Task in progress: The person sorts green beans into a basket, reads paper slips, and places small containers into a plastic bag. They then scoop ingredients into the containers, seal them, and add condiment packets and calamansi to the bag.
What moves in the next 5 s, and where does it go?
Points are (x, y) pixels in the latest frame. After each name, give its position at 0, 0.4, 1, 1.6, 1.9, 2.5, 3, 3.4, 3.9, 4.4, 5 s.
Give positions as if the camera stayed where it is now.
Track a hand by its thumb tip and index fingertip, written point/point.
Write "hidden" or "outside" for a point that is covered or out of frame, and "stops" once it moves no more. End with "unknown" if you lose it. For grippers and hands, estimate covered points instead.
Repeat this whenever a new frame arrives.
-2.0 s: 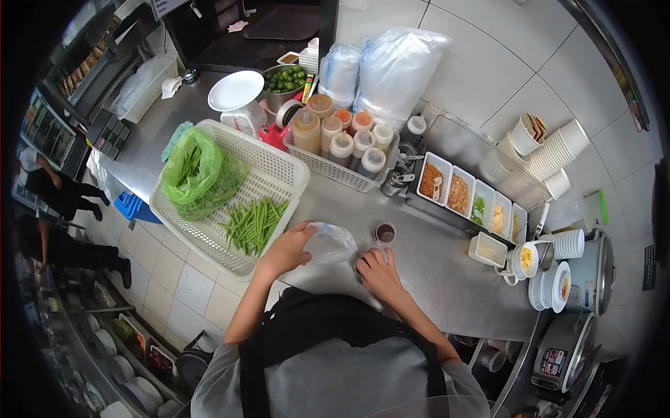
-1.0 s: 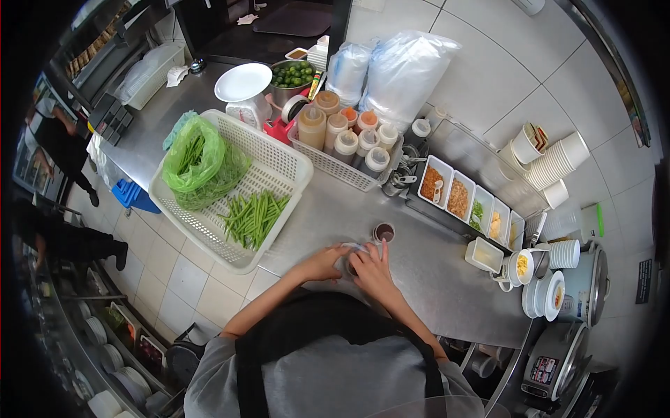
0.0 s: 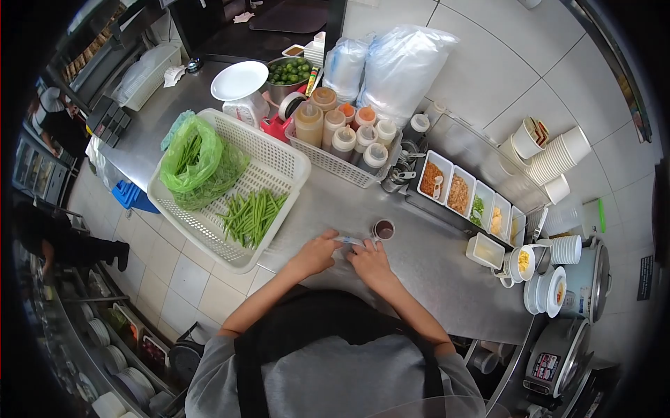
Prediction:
clear plastic bag: (347, 249) (351, 259) (336, 246) (350, 246) (358, 245) (362, 241) (363, 238) (366, 234) (365, 239) (368, 234) (368, 234)
small cup of dark red sauce: (383, 229) (380, 230) (338, 254) (347, 238) stops
left hand: (330, 260)/(341, 246) (333, 264)/(344, 243) (324, 261)/(337, 238) (331, 260)/(348, 236) (334, 260)/(353, 235) (339, 250)/(354, 228) (344, 249)/(357, 224) (343, 242)/(358, 216) (339, 267)/(347, 248) (322, 201)/(326, 178) (310, 196)/(297, 169)
right hand: (354, 263)/(348, 259) (380, 241)/(375, 218) (344, 263)/(331, 246) (365, 245)/(359, 237) (385, 251)/(373, 235) (385, 248)/(372, 234) (386, 245)/(377, 228) (392, 245)/(384, 224) (378, 273)/(385, 255) (445, 229)/(450, 223) (481, 176)/(483, 173)

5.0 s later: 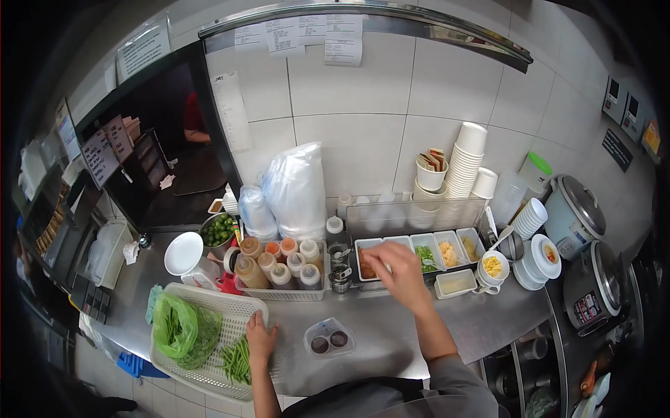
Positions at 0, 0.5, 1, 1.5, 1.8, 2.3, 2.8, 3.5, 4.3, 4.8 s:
clear lidded cup for chili oil: hidden hidden hidden (366, 187) (370, 169) (308, 251) (313, 267) (334, 273) (314, 260) (323, 256)
left hand: (277, 327)/(258, 311) (278, 327)/(258, 311) (278, 327)/(257, 311) (278, 327)/(258, 311) (275, 324)/(253, 311) (316, 258)/(306, 246) (327, 275)/(314, 254) (342, 280)/(338, 266) (320, 272)/(308, 249) (331, 268)/(305, 232)
right hand: (371, 258)/(371, 255) (363, 205)/(367, 195) (363, 206)/(362, 196) (361, 191)/(361, 188) (364, 174)/(367, 164) (318, 252)/(316, 244) (343, 270)/(345, 268) (350, 264)/(346, 264) (367, 250)/(365, 248) (346, 259)/(336, 254)

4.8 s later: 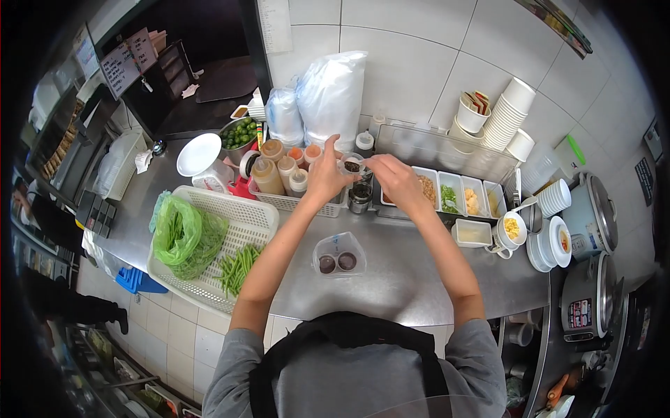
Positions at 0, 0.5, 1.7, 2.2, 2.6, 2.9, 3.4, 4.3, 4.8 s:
clear lidded cup for chili oil: (351, 165) (349, 167) (338, 174) (341, 174) (353, 168) (353, 166) (351, 170) (347, 175) (345, 174)
metal measuring spoon: (361, 164) (358, 164) (368, 191) (376, 183) (372, 160) (363, 162) (360, 167) (369, 182) (372, 186)
left hand: (357, 180)/(336, 137) (355, 179)/(331, 138) (345, 186)/(324, 145) (345, 186)/(329, 142) (354, 185)/(338, 137) (358, 180)/(337, 133) (356, 183)/(338, 135) (350, 189)/(334, 142) (348, 188)/(331, 141)
right hand: (377, 170)/(368, 161) (376, 168)/(371, 160) (378, 185)/(375, 184) (392, 180)/(390, 177) (391, 155)/(387, 152) (382, 166)/(376, 160) (379, 171)/(373, 163) (366, 186)/(364, 185) (385, 180)/(382, 178)

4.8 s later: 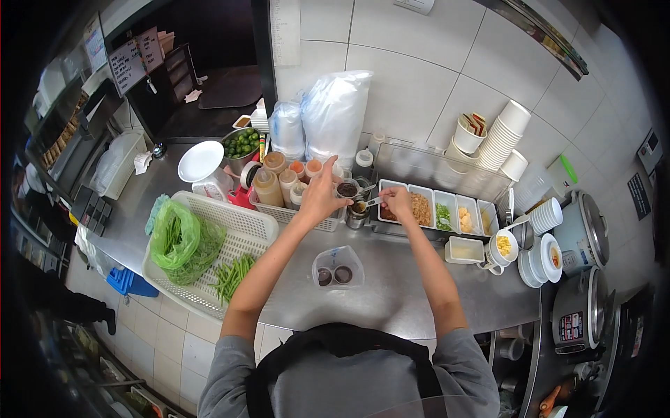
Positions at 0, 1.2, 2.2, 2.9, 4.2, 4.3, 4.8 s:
clear lidded cup for chili oil: (347, 190) (350, 184) (356, 204) (351, 196) stops
metal measuring spoon: (370, 203) (372, 170) hidden hidden hidden hidden hidden
left hand: (348, 204)/(334, 157) (354, 199)/(337, 153) (356, 219)/(351, 168) (346, 191)/(348, 203) stops
right hand: (383, 197)/(380, 195) (394, 170)/(390, 165) (371, 198)/(364, 210) (367, 192)/(358, 205) (359, 197)/(354, 194) (358, 197)/(352, 196) (352, 194)/(348, 198)

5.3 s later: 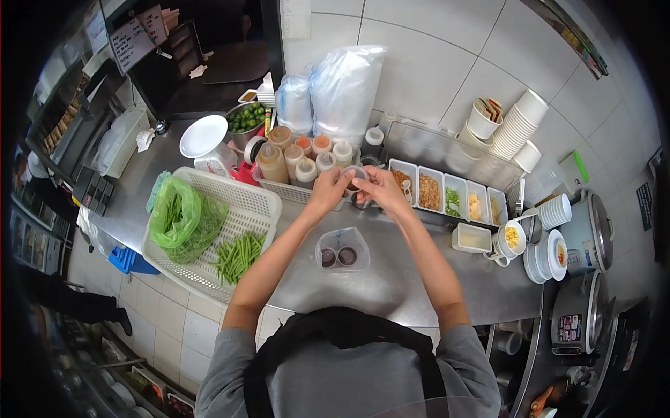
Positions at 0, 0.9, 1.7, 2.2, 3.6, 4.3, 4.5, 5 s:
clear lidded cup for chili oil: (354, 179) (338, 246) (339, 253) stops
yellow condiment packet: hidden hidden hidden hidden (489, 105) (373, 174) (381, 186) (365, 176)
left hand: (350, 171)/(347, 182) (328, 270)/(338, 234) (327, 261)/(333, 233) (323, 264)/(333, 238) (326, 271)/(342, 250) (381, 184)/(391, 190) (389, 198)/(398, 203) (374, 186)/(385, 184)
right hand: (353, 180)/(351, 177) (336, 247)/(337, 242) (490, 111)/(491, 106) (490, 106)/(489, 106) (497, 98)/(499, 99) (474, 110)/(478, 105) (487, 119)/(493, 119) (506, 102)/(506, 101)

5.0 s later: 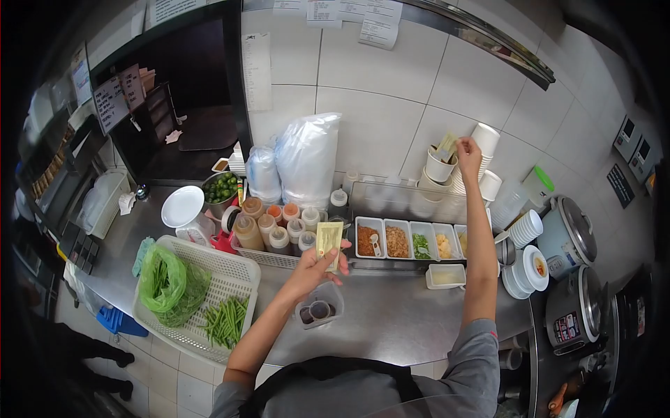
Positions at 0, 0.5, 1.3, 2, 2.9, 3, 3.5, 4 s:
yellow condiment packet: (329, 240) (328, 244) (311, 291) hidden hidden hidden hidden hidden
yellow condiment packet: (448, 145) (332, 233) (314, 289) hidden hidden hidden hidden hidden
left hand: (337, 249)/(348, 245) (331, 239)/(348, 244) (301, 310)/(300, 291) (308, 319)/(312, 281) (305, 321)/(310, 285) (304, 322)/(309, 286) (308, 318)/(313, 282) (298, 315)/(310, 291)
right hand: (456, 142)/(456, 142) (343, 228)/(344, 222) (323, 289)/(322, 284) (321, 289)/(321, 287) (319, 298)/(316, 294) (322, 296)/(319, 290) (325, 295)/(322, 291) (329, 289)/(322, 287)

